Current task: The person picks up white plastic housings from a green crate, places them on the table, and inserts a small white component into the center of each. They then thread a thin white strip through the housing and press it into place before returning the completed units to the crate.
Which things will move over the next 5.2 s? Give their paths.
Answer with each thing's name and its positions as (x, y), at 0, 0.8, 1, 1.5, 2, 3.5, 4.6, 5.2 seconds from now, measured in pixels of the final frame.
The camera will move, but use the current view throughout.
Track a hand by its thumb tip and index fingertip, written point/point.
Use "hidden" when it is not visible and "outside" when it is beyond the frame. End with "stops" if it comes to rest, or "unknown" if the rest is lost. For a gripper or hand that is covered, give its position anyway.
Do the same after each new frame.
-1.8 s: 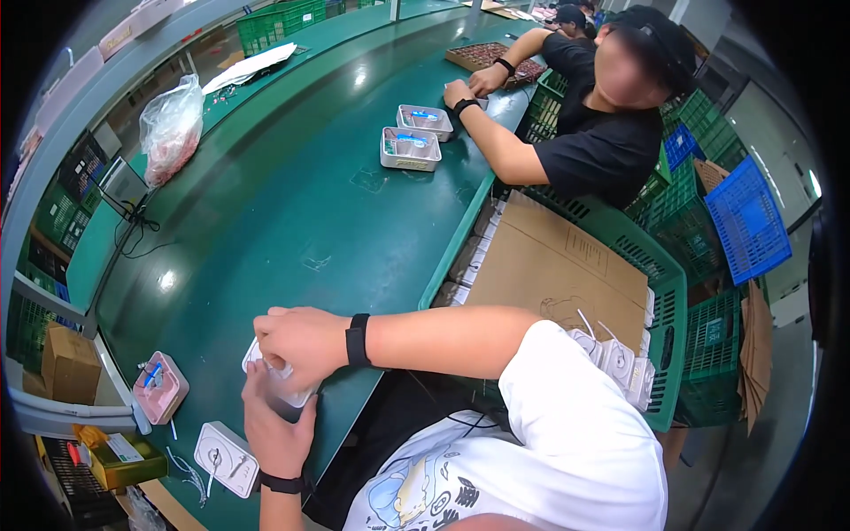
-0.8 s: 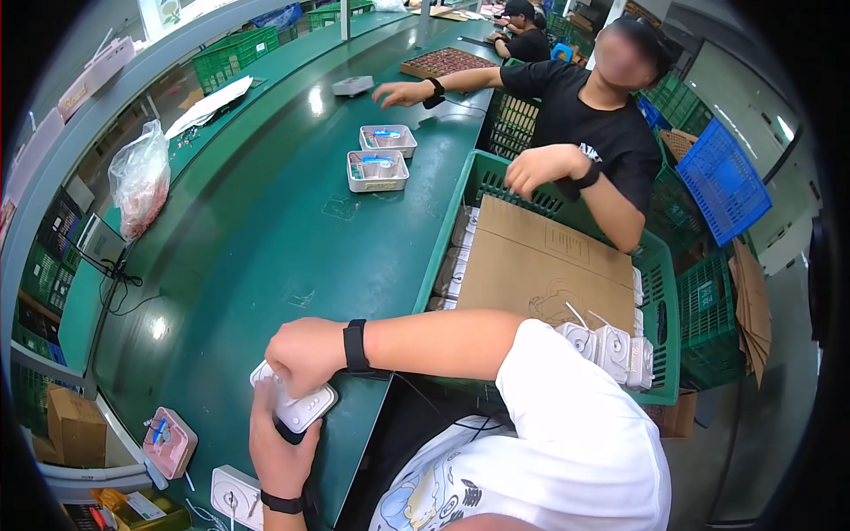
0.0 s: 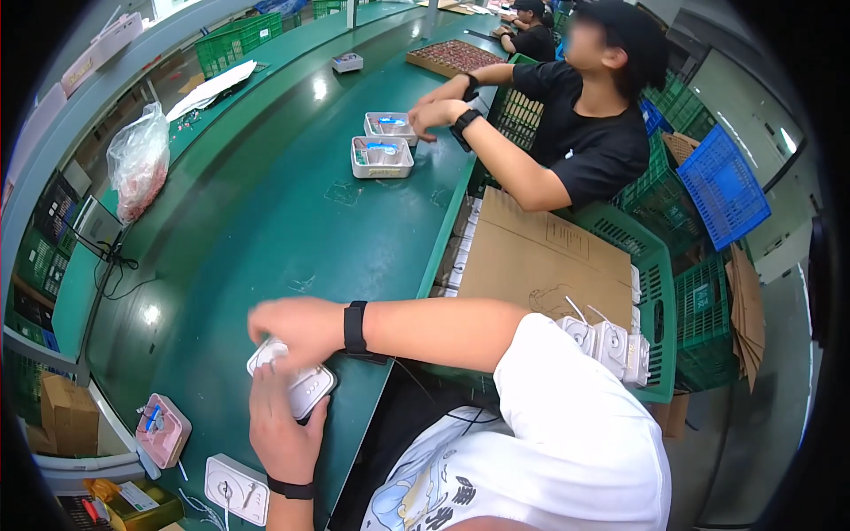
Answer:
white plastic housing: (292, 378) (296, 375) (291, 376) (291, 374) (292, 385) (253, 384) (365, 181) (375, 159)
white plastic housing: (238, 490) (238, 490) (238, 490) (238, 490) (238, 490) (238, 490) (238, 490) (285, 402)
left hand: (317, 405)/(278, 369) (326, 405)/(285, 370) (320, 404)/(281, 370) (328, 402)/(286, 370) (294, 393)/(288, 393) (251, 389)/(237, 361) (246, 504)/(192, 488) (315, 427)/(247, 374)
right hand: (275, 357)/(262, 343) (309, 364)/(302, 352) (303, 365)/(297, 355) (297, 358)/(289, 345) (313, 365)/(313, 354) (268, 368)/(244, 334) (384, 197)/(387, 175) (294, 407)/(270, 378)

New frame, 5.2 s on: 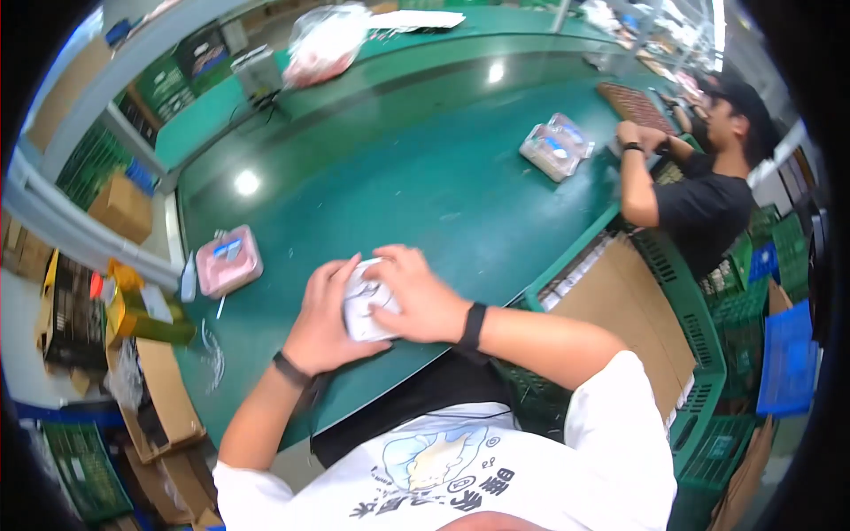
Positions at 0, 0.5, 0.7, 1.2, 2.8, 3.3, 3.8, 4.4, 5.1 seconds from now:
white plastic housing: (372, 301) (364, 305) (363, 306) (361, 317) (361, 315) (361, 316) (363, 317) (367, 313) (360, 319)
left hand: (380, 339)/(355, 258) (319, 283)/(337, 270) (325, 283)/(340, 274) (352, 303)/(350, 282) (354, 302)/(351, 285) (354, 302)/(350, 286) (352, 304)/(349, 289) (353, 301)/(348, 285) (358, 299)/(356, 288)
right hand: (374, 311)/(369, 275) (378, 295)/(381, 284) (395, 291)/(394, 282) (389, 303)/(388, 294) (387, 304)/(391, 295) (387, 309)/(393, 297) (380, 308)/(387, 293) (382, 306)/(382, 290) (378, 298)/(357, 280)

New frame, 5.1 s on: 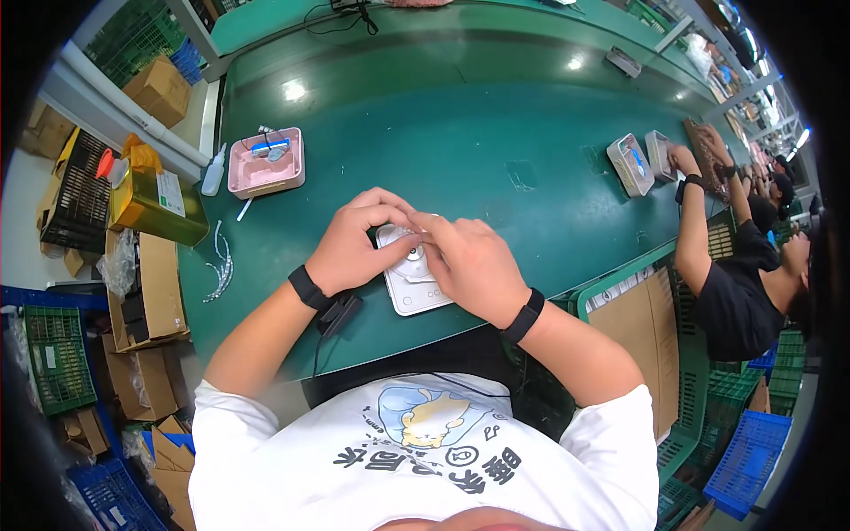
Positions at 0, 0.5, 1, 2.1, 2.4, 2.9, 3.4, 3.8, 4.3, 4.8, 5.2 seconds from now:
white plastic housing: (416, 267) (410, 264) (385, 267) (411, 278) (410, 277) (408, 282) (420, 266) (410, 281) (404, 269) (491, 225) (613, 175)
left hand: (410, 240)/(410, 228) (385, 257)/(377, 254) (392, 314)/(388, 259) (389, 315)/(410, 262) (398, 310)/(414, 259) (395, 317)/(409, 273) (413, 282)/(406, 278) (413, 278)/(412, 248) (413, 311)/(398, 249) (379, 280)/(391, 254) (414, 315)/(403, 266)
right hand: (432, 247)/(417, 220) (432, 264)/(409, 242) (395, 266)/(400, 257) (419, 262)/(427, 247) (416, 270)/(426, 259) (418, 271)/(428, 259) (435, 274)/(441, 266) (441, 262)/(439, 261) (425, 289)/(417, 238) (474, 256)/(501, 183) (666, 225)/(675, 205)

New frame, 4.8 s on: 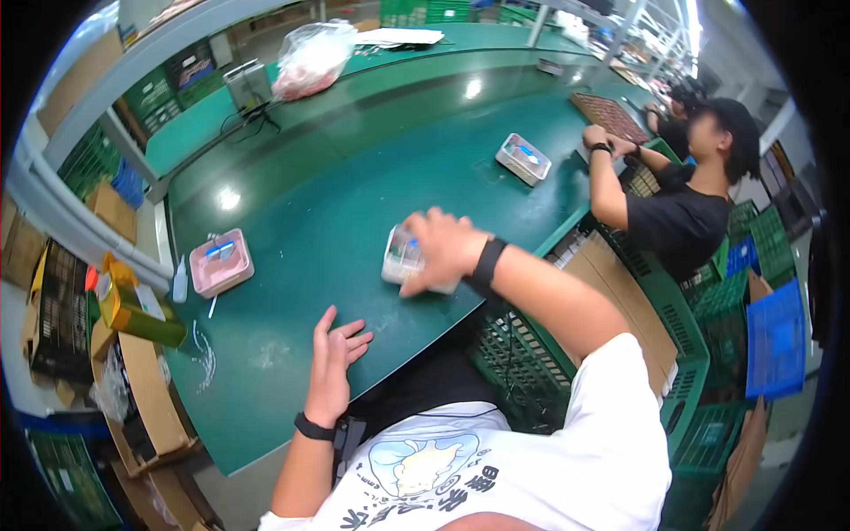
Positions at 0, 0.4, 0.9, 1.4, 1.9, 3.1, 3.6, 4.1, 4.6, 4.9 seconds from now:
white plastic housing: (417, 260) (504, 175) stops
white plastic housing: (609, 384) (609, 384) (609, 384) (609, 384) (609, 384) (609, 384) (609, 384) (609, 384) (609, 384) (542, 307)
white plastic housing: (639, 395) (639, 395) (639, 395) (631, 410) (629, 412) (591, 328) (610, 305) (260, 345) (283, 349) (283, 349)
white plastic housing: (647, 431) (647, 431) (647, 431) (647, 431) (642, 440) (619, 340) (620, 355) (318, 300) (308, 335) (308, 335)
left hand: (334, 331)/(341, 311) (374, 353)/(352, 317) (389, 377)/(385, 343) (386, 376)/(385, 347) (386, 380)/(386, 365) (386, 378)/(385, 370) (393, 378)/(386, 371) (400, 375)/(394, 375) (400, 379)/(388, 380) (401, 384)/(394, 381)
right hand: (410, 290)/(413, 222) (565, 192)/(568, 172) (649, 396)/(653, 397) (638, 410)/(640, 416) (631, 434)/(641, 431) (589, 343)/(601, 334) (609, 313)/(616, 321) (287, 351)/(295, 334) (522, 267)/(537, 266) (554, 328)/(562, 324)

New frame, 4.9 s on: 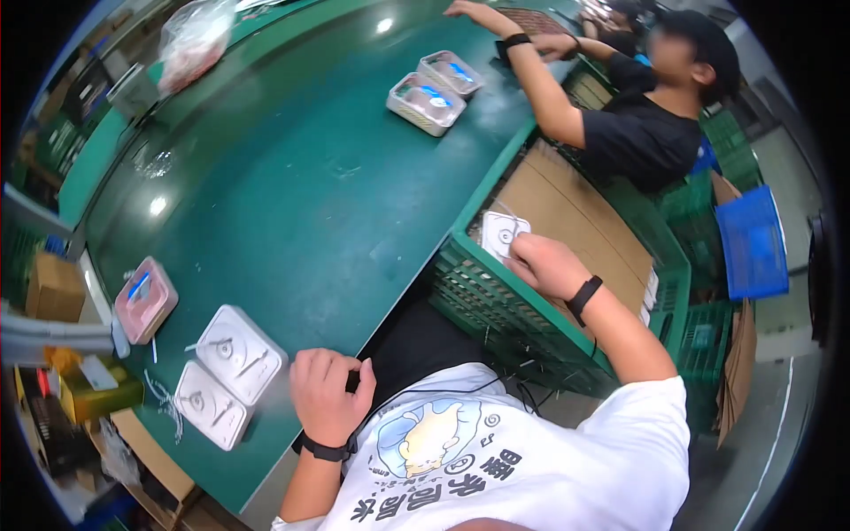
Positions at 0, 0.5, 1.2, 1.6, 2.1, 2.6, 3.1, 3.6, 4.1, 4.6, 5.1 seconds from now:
white plastic housing: (503, 239) (334, 222) (294, 277) (291, 283) (284, 285) (286, 280) (283, 283) (279, 297) (296, 277) stops
left hand: (366, 368)/(357, 368) (230, 308)/(210, 282) (249, 267)/(231, 214) (249, 275)/(230, 216) (251, 278)/(258, 248) (250, 277)/(256, 250) (244, 280)/(251, 255) (240, 289)/(247, 261) (256, 271)/(261, 248) stops
right hand: (522, 263)/(530, 257) (361, 242)/(374, 227) (274, 249)/(270, 234) (277, 262)/(276, 249) (282, 259)/(278, 247) (282, 256)/(279, 245) (280, 256)/(276, 248) (279, 272)/(276, 262) (293, 260)/(291, 249) (295, 256)/(293, 243) (300, 251)/(294, 245)

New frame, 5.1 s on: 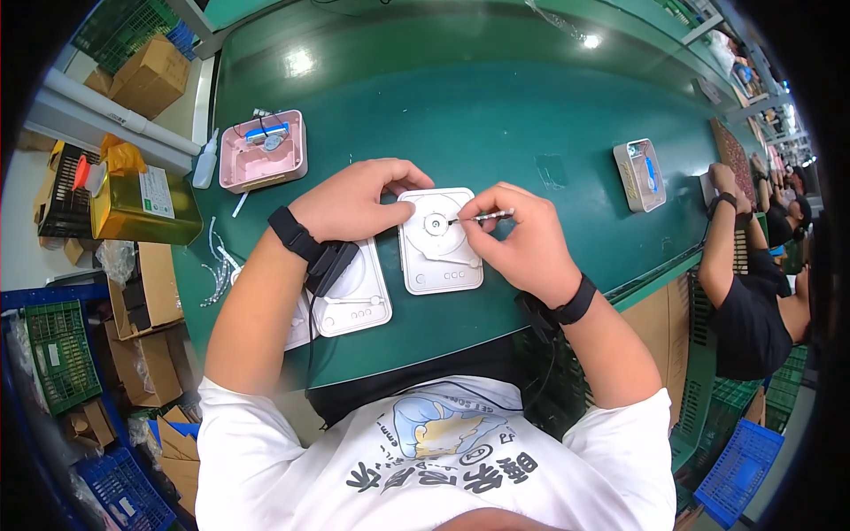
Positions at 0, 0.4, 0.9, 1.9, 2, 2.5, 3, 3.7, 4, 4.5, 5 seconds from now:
white plastic housing: (440, 240) (438, 240) (434, 250) (436, 238) (436, 238) (437, 237) (427, 231) (441, 238) (422, 242) (411, 244) (408, 242)
left hand: (412, 209)/(424, 189) (409, 209)/(423, 190) (425, 225)/(433, 207) (423, 205)/(425, 182) (417, 209)/(417, 191) (416, 204)/(413, 195) (423, 215)/(419, 203) (427, 231)/(421, 206) (403, 227)/(397, 203) (387, 207)/(391, 196) (382, 207)/(383, 198)
right hand: (468, 225)/(467, 216) (461, 222)/(462, 207) (445, 224)/(451, 200) (461, 229)/(447, 203) (465, 236)/(443, 209) (462, 231)/(432, 209) (416, 248)/(427, 237) (456, 232)/(461, 218) (436, 231)/(443, 222) (426, 227)/(425, 221) (417, 228)/(417, 229)

